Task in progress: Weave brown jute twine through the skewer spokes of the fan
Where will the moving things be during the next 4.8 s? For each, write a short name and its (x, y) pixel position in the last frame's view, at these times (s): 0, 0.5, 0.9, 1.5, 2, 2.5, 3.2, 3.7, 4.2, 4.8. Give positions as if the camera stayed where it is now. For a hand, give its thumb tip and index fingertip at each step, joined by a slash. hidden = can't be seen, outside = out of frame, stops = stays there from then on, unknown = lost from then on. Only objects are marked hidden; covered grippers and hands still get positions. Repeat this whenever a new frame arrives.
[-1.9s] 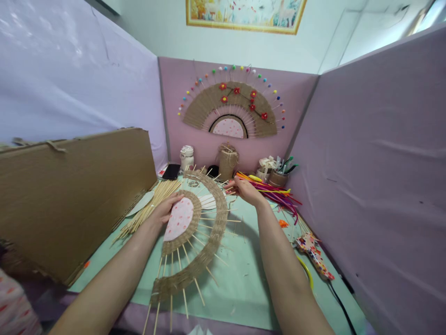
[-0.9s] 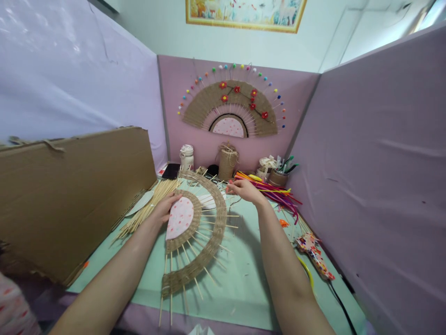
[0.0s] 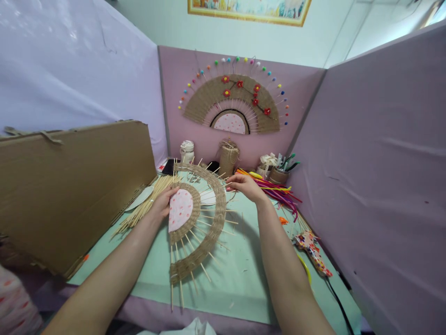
woven jute fan with bare skewer tips: (197, 221) (198, 219) (197, 217) (197, 214) (197, 215) (198, 213) (199, 212) (199, 210) (207, 203) (200, 194)
left hand: (181, 190)/(176, 188) (180, 189)/(175, 187) (179, 189)/(174, 187) (176, 188)/(172, 187) (178, 189)/(172, 188) (178, 189)/(177, 187) (178, 189)/(176, 186) (177, 189)/(176, 185) (187, 196)/(192, 189) (185, 194)/(190, 186)
right hand: (229, 185)/(227, 183) (228, 187)/(225, 186) (231, 185)/(227, 186) (230, 188)/(227, 187) (229, 194)/(226, 192) (228, 190)/(228, 190) (223, 188)/(223, 185) (221, 180)/(223, 185) (229, 174)/(231, 180) (228, 176)/(226, 175)

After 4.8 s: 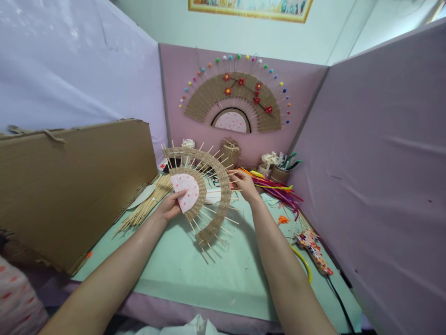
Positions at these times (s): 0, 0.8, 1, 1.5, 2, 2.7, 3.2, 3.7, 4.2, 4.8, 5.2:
woven jute fan with bare skewer tips: (201, 193) (199, 192) (200, 192) (199, 188) (201, 188) (197, 188) (195, 188) (186, 185) (191, 186) (195, 188) (195, 188)
loose strand of jute twine: (236, 193) (232, 178) (231, 179) (233, 177) (234, 184) (232, 182) (234, 186) (231, 189) (232, 192) (230, 185) (231, 197)
left hand: (187, 192)/(191, 185) (186, 191)/(189, 183) (187, 191)/(189, 183) (186, 189)/(188, 181) (186, 190)/(190, 182) (182, 189)/(185, 180) (180, 188)/(183, 180) (171, 186)/(175, 178) (175, 188)/(180, 179) (180, 189)/(183, 180) (181, 189)/(184, 181)
right hand: (229, 175)/(227, 174) (238, 186)/(230, 181) (236, 183)/(232, 183) (235, 179)/(234, 181) (229, 187)/(227, 187) (235, 180)/(229, 183) (237, 188)/(237, 186) (233, 191)/(235, 194) (236, 195)/(233, 194) (229, 179)/(226, 178) (225, 183)/(227, 183)

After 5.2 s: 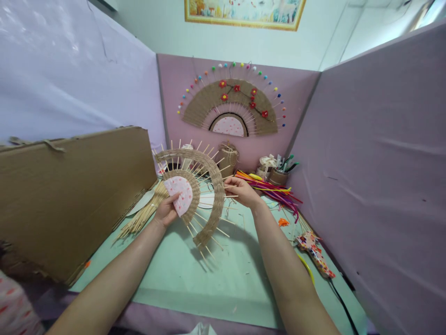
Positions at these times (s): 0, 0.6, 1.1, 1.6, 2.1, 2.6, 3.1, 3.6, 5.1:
woven jute fan with bare skewer tips: (194, 193) (193, 193) (194, 191) (191, 188) (191, 187) (189, 187) (182, 176) (183, 175) (185, 178)
loose strand of jute twine: (229, 201) (229, 196) (241, 201) (243, 201) (238, 205) (232, 197) (232, 197) (238, 209) (232, 207)
left hand: (180, 195)/(183, 186) (180, 194)/(182, 186) (182, 194)/(183, 186) (179, 192)/(179, 183) (178, 192)/(178, 183) (179, 192)/(179, 184) (177, 187)/(172, 176) (176, 187)/(174, 176) (184, 187)/(180, 178)
right hand: (224, 187)/(226, 187) (225, 189)/(220, 187) (237, 194)/(227, 188) (236, 189)/(230, 189) (231, 196)/(224, 192) (234, 198)/(230, 198) (234, 197)/(235, 201) (232, 202)/(232, 205) (236, 210)/(232, 210)

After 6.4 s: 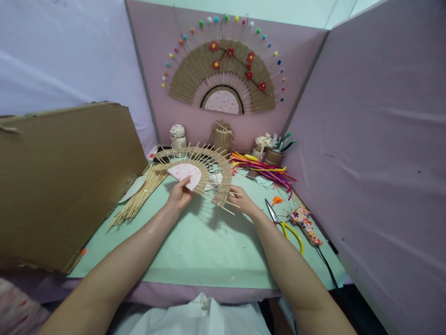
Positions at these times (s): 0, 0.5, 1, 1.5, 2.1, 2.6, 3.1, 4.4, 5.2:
woven jute fan with bare skewer tips: (196, 169) (194, 166) (185, 162) (178, 155) (177, 153) (183, 158) (198, 194) (214, 213) (214, 213)
small ball of jute twine: hidden hidden hidden hidden hidden hidden (197, 158) (198, 155) (212, 116)
left hand: (190, 178)/(190, 170) (200, 187)/(205, 176) (197, 183)/(202, 173) (199, 180)/(202, 171) (205, 177)/(206, 171) (203, 181)/(205, 173) (209, 219)/(213, 210) (202, 156)/(201, 153) (211, 116)/(209, 112)
right hand: (224, 194)/(217, 192) (222, 193)/(216, 194) (222, 197)/(218, 201) (234, 201)/(226, 194) (229, 196)/(228, 194) (230, 195)/(230, 193) unknown

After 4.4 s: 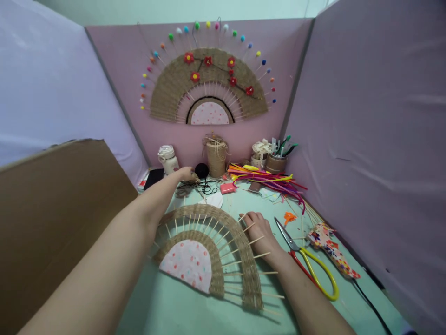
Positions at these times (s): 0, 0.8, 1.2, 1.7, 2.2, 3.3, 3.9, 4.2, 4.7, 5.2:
small ball of jute twine: (192, 176) (198, 137) (220, 156) (221, 189) (207, 195) (190, 191) (185, 193) (194, 192) (199, 193) (192, 202)
left hand: (197, 176)/(195, 172) (196, 137)/(193, 132) (213, 150)/(223, 152) (210, 193)/(209, 187) (196, 199)/(191, 196) (183, 198)/(177, 201) (183, 198)/(181, 200) (189, 199)/(181, 201) (196, 205)/(192, 202) (190, 203)/(184, 202)
right hand: (245, 226)/(239, 217) (257, 218)/(252, 210) (275, 201)/(270, 191) (224, 200)/(219, 182) (213, 207)/(213, 184) (237, 181)/(242, 186) (270, 164)/(270, 171) (264, 168)/(266, 167) (200, 207)/(201, 211) (258, 165)/(258, 171)

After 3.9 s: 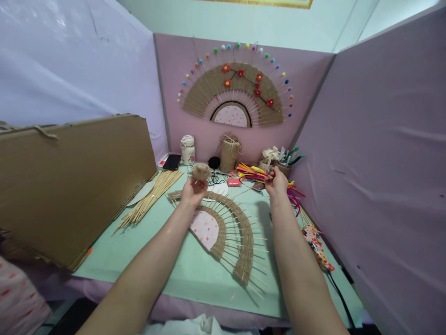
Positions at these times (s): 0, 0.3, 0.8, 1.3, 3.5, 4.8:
small ball of jute twine: (201, 171) (210, 171) (214, 171) (206, 179) hidden (222, 180)
left hand: (199, 174)/(197, 176) (204, 175)/(198, 176) (209, 181)/(207, 177) (204, 179)/(199, 178) unknown
right hand: (275, 165)/(274, 171) (270, 167)/(272, 167) (213, 182)/(212, 187) (265, 162)/(264, 167) (304, 163)/(293, 168) (269, 160)/(261, 166)

